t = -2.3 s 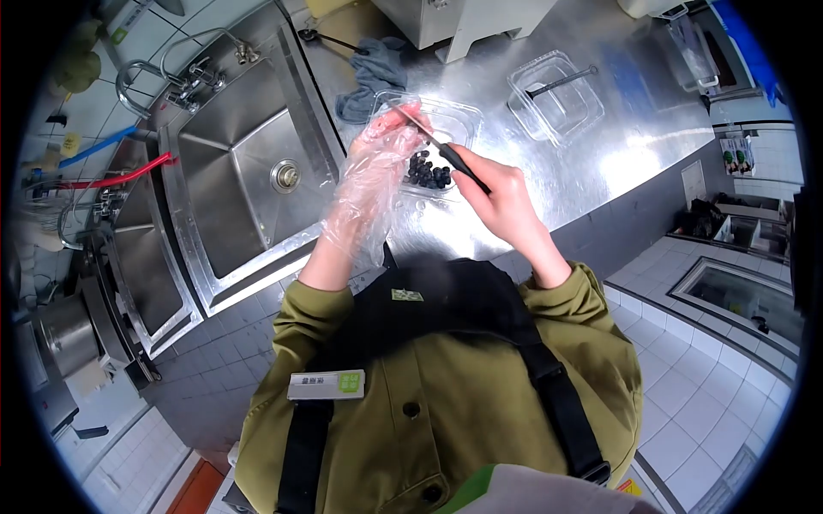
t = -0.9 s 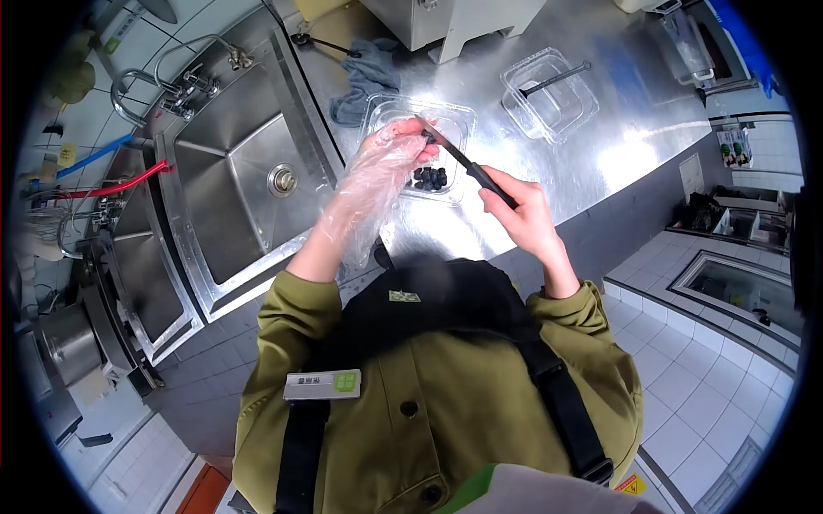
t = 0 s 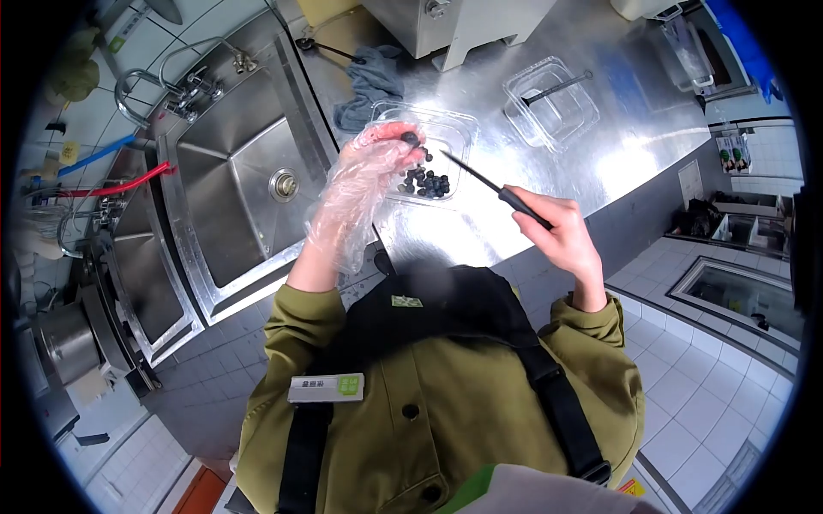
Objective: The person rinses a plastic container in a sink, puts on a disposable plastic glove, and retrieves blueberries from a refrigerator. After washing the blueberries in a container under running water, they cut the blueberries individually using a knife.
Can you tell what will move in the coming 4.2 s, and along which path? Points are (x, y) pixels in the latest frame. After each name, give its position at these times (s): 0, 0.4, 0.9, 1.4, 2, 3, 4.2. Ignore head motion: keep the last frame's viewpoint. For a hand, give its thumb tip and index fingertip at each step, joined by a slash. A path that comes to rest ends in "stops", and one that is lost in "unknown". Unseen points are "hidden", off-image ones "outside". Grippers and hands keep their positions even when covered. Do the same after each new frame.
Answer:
black-handled knife: (496, 189) (475, 175) (456, 160) (452, 160) (472, 158) (472, 177) (456, 167)
blueberry: (410, 137) (421, 137) (431, 137) (402, 118) hidden hidden hidden
blueberry: hidden hidden hidden hidden hidden (424, 140) (406, 135)
left hand: (404, 146)/(412, 131) (404, 138)/(415, 127) (411, 141)/(422, 130) (409, 128)/(408, 119) (442, 180)/(449, 177) (416, 142)/(423, 130) (390, 140)/(395, 129)
right hand: (516, 217)/(507, 187) (494, 204)/(490, 173) (475, 194)/(471, 161) (471, 187)/(467, 162) (490, 188)/(486, 163) (490, 208)/(484, 182) (476, 199)/(472, 167)

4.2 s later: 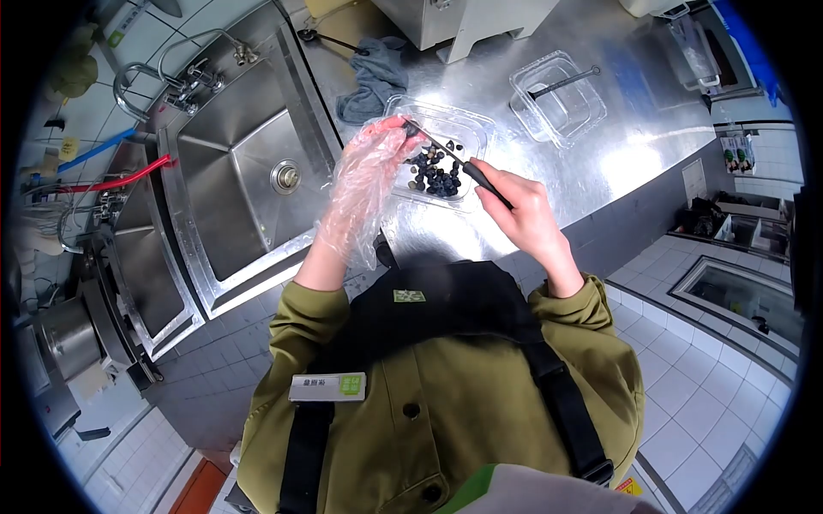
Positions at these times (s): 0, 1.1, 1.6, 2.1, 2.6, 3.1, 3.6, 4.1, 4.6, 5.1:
black-handled knife: (462, 162) (448, 141) (436, 147) (435, 152) (491, 182) (521, 158) (527, 170) (497, 180) (509, 187) (491, 176)
blueberry: hidden hidden hidden hidden hidden hidden (471, 147) (457, 138) (448, 138) (448, 132)
left hand: (394, 133)/(399, 121) (407, 137)/(415, 127) (406, 134)/(416, 124) (397, 131)/(405, 124) (414, 130)/(421, 127) (453, 173)/(458, 172) (469, 157)/(473, 147) (446, 140)/(452, 128) (439, 140)/(448, 129) (434, 135)/(442, 125)
right hand: (482, 194)/(478, 162) (463, 171)/(454, 146) (455, 173)/(450, 146) (450, 174)/(448, 149) (500, 193)/(494, 195) (530, 188)/(522, 178) (533, 201)/(527, 187) (509, 214)/(508, 189) (524, 216)/(520, 186) (505, 207)/(506, 175)

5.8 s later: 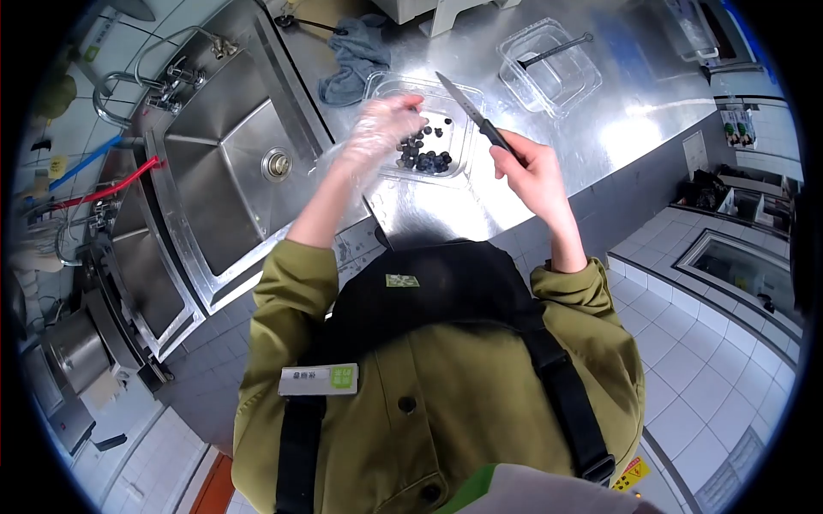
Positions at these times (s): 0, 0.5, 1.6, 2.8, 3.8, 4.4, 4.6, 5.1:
black-handled knife: (481, 122) (494, 124) (477, 148) (465, 148) (499, 123) (506, 139) (486, 151) (485, 160)
blueberry: hidden hidden (431, 110) (412, 109) hidden hidden hidden hidden
blueberry: hidden hidden hidden hidden hidden (458, 128) (443, 117) (433, 120)
left hand: (419, 117)/(423, 105) (432, 146)/(438, 144) (421, 112)/(427, 99) (397, 114)/(403, 100) (447, 142)/(451, 137) (455, 138)/(464, 127) (439, 123)/(447, 111) (421, 122)/(429, 109)
right hand: (493, 151)/(482, 135) (506, 153)/(500, 136) (494, 179)/(490, 154) (487, 180)/(483, 149) (512, 156)/(509, 137) (516, 169)/(513, 147) (503, 181)/(499, 156) (502, 190)/(497, 163)

